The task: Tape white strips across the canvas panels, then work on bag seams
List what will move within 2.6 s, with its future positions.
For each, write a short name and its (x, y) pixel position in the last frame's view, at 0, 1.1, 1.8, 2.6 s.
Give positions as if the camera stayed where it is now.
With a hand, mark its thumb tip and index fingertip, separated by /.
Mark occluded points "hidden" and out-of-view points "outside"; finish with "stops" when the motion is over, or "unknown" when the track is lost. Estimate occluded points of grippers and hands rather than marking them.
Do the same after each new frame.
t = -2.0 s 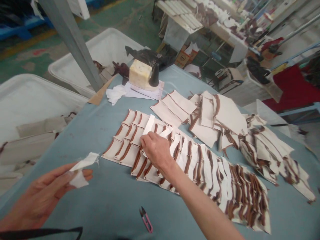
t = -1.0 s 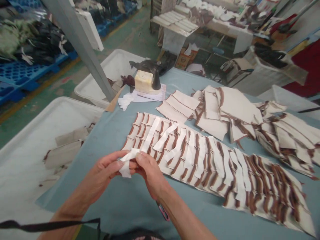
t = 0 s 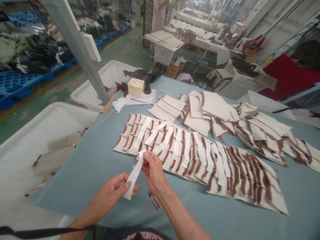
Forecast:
short white fabric strip: (134, 175) (127, 141) (132, 135) (131, 136)
left hand: (136, 181)/(134, 186) (123, 149)/(123, 153) (125, 144)/(123, 145) (120, 152)/(122, 147)
right hand: (142, 152)/(142, 156) (134, 125)/(134, 127) (139, 121)/(140, 122) (162, 133)/(162, 135)

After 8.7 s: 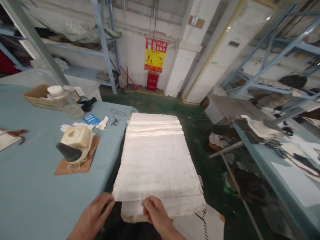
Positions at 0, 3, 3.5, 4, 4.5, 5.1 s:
right hand: (142, 198)/(141, 206) (186, 125)/(187, 125) (183, 121)/(183, 120) (187, 123)/(187, 124) (187, 134)/(187, 136) (192, 133)/(192, 133)

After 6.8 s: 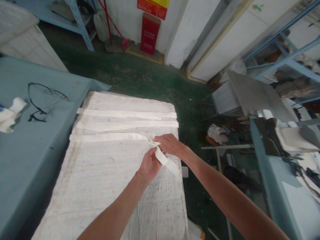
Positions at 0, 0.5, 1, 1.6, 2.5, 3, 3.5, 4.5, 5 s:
bunch of long white fabric strips: (134, 136) (135, 137) (138, 137) (138, 141) (135, 146) (137, 150) (133, 158) (111, 181) (75, 198)
left hand: (156, 143)/(159, 144) (153, 143)/(157, 143) (150, 144)/(154, 144) (143, 153)/(146, 156) (146, 166)/(148, 170) (148, 167)/(151, 171) (140, 175)/(139, 176) (110, 198)/(108, 199) (66, 216)/(59, 218)
right hand: (158, 144)/(156, 146) (160, 153)/(159, 151) (170, 148)/(166, 151) (152, 141)/(154, 138) (132, 147)/(136, 148) (132, 143)/(135, 135) (137, 142)/(140, 137) (129, 147)/(132, 142) (128, 144)/(133, 139)

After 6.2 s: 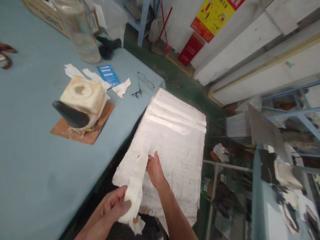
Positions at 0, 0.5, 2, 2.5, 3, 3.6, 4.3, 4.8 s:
bunch of long white fabric strips: (135, 185) (103, 232) hidden hidden outside outside outside outside
left hand: (134, 201)/(136, 203) outside unknown
right hand: (155, 150)/(140, 158) (124, 171)/(115, 173) unknown

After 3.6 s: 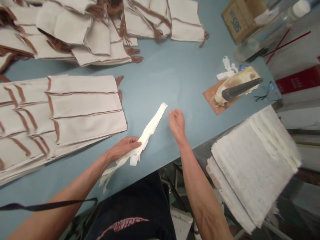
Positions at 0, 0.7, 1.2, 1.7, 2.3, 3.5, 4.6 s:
bunch of long white fabric strips: (142, 141) (143, 142) (143, 142) (146, 140) (146, 140) (148, 137) (137, 141)
left hand: (145, 145)/(140, 149) (143, 141)/(145, 144) (144, 141)/(145, 145) (142, 139)/(146, 143) (144, 137)/(146, 142) (148, 140)/(146, 148) (117, 152)/(125, 156)
right hand: (169, 111)/(173, 109) (142, 153)/(143, 145) (141, 150)/(139, 154) (150, 147)/(148, 148) (149, 147)/(148, 150) (162, 139)/(158, 139) (168, 135)/(165, 136)

